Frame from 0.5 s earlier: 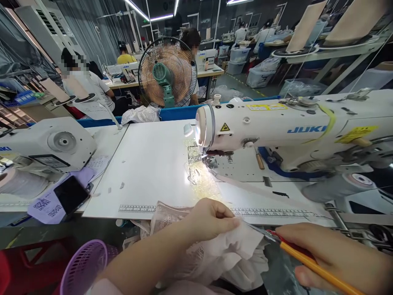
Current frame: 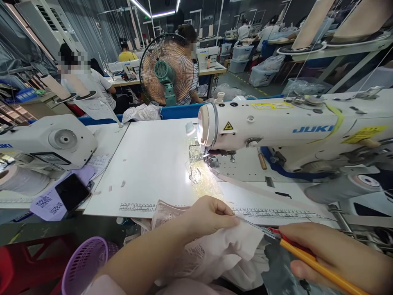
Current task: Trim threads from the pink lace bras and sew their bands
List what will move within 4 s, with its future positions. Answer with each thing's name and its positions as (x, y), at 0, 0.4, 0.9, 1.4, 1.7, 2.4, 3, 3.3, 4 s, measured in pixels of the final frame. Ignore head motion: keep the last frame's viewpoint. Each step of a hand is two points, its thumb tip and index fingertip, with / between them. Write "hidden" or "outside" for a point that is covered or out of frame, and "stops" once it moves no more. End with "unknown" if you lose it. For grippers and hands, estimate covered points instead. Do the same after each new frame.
red and orange handled scissors: hidden hidden (260, 234) (207, 217) (189, 211) (207, 214) (198, 235) (193, 243) (193, 243)
pink lace bra: (209, 250) (208, 250) (205, 254) (183, 261) (169, 249) (181, 245) (184, 238) stops
left hand: (241, 224)/(232, 228) (239, 224)/(233, 228) (238, 236)/(229, 232) outside/(167, 290) (161, 232)/(164, 222) (172, 229)/(177, 231) (183, 246)/(190, 235) (182, 243)/(185, 225) (180, 244)/(186, 232)

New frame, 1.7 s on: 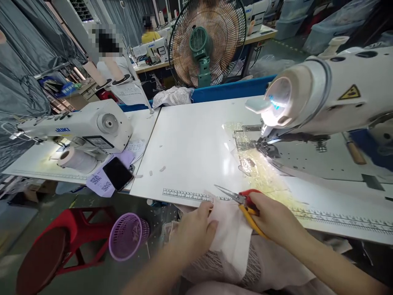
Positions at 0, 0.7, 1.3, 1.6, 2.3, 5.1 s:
red and orange handled scissors: (247, 205) (270, 211) (265, 235) (259, 243) (261, 243) (278, 231)
pink lace bra: (224, 242) (243, 241) (242, 233) (239, 230) (240, 230) (251, 214)
left hand: (213, 223)/(213, 212) (228, 222)/(232, 225) (242, 242)/(248, 231) (240, 238)/(241, 219) (235, 239)/(240, 227) unknown
right hand: (248, 209)/(255, 213) (267, 212)/(279, 219) (269, 226)/(254, 216) (264, 232)/(250, 230) (267, 228)/(250, 226) (285, 227)/(281, 228)

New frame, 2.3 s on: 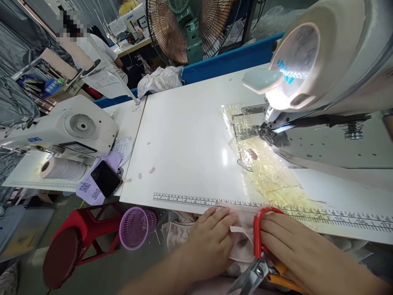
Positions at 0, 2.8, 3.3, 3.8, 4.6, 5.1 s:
red and orange handled scissors: (263, 261) (290, 242) (284, 260) (284, 266) (289, 260) (288, 261)
pink lace bra: (238, 239) (251, 221) (245, 239) (247, 239) (250, 239) (246, 241)
right hand: (270, 242)/(250, 237) (293, 236)/(288, 235) (294, 252)/(266, 231) (297, 255)/(265, 231) (298, 255)/(271, 231) unknown

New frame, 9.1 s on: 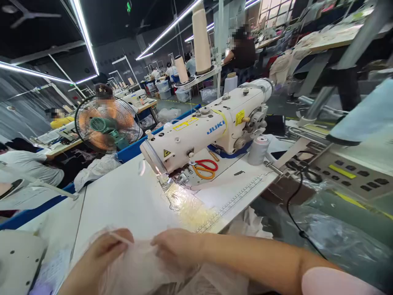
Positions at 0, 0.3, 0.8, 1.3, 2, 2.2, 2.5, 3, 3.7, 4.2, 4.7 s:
pink lace bra: (135, 266) (126, 253) (134, 256) (134, 259) (137, 259) (137, 258) (136, 257) (135, 257) stops
small flat dark marking tool: hidden hidden (164, 229) (165, 204) (159, 212) (162, 213) (168, 212) (168, 213) (169, 214) stops
left hand: (131, 236)/(132, 244) (156, 206)/(153, 214) (159, 214)/(163, 206) (167, 232)/(164, 215) (169, 235)/(165, 218) (169, 235)/(166, 217) (168, 235)/(166, 216) (168, 235)/(166, 215) (168, 233)/(166, 215) (168, 232)/(167, 217) (174, 239)/(173, 219)
right hand: (163, 259)/(160, 255) outside (169, 233)/(175, 239) (164, 205)/(172, 208) (166, 212)/(167, 216) (169, 212)/(170, 217) (174, 210)/(176, 217) (174, 211)/(177, 218) (176, 212)/(178, 219) (179, 213)/(183, 221) (178, 214)/(180, 220)

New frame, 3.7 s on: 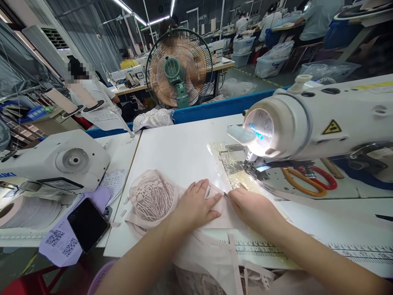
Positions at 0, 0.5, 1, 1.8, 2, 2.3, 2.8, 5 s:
small flat dark marking tool: (226, 195) (235, 199) (228, 198) (233, 201) (237, 204) (248, 207) hidden hidden
left hand: (221, 214)/(220, 194) (222, 214)/(222, 197) (230, 226)/(230, 203) (230, 226)/(231, 204) (230, 225)/(231, 204) (230, 226)/(230, 205) (228, 227)/(223, 202) (222, 218)/(214, 216)
right hand: (238, 199)/(238, 208) (246, 204)/(249, 215) (240, 203)/(241, 210) (245, 206)/(246, 215) (249, 210)/(251, 219) (258, 212)/(259, 221) (231, 196)/(233, 203) unknown

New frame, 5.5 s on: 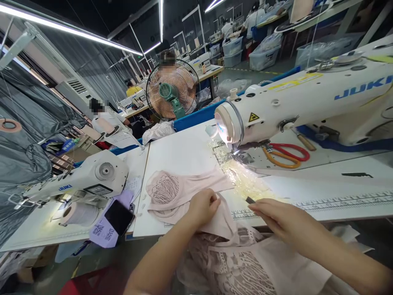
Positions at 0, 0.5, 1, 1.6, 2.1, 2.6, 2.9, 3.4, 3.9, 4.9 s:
small flat dark marking tool: (251, 201) (222, 212) (223, 187) (216, 188) (218, 189) (215, 188) (221, 191) (225, 193) (218, 191) (236, 203)
left hand: (218, 201)/(216, 203) (206, 187)/(208, 187) (218, 207)/(217, 193) (220, 210)/(218, 194) (221, 211)/(218, 193) (221, 211)/(217, 195) (222, 211)/(219, 193) (226, 219)/(220, 196) (229, 228)/(225, 204) (232, 229)/(234, 205)
right hand: (259, 212)/(249, 213) (230, 217)/(222, 223) (230, 190)/(223, 187) (221, 189)/(223, 196) (224, 191)/(224, 197) (222, 189)/(223, 196) (228, 195)/(227, 200) (231, 197)/(229, 201) (225, 195)/(226, 199) (247, 207)/(241, 211)

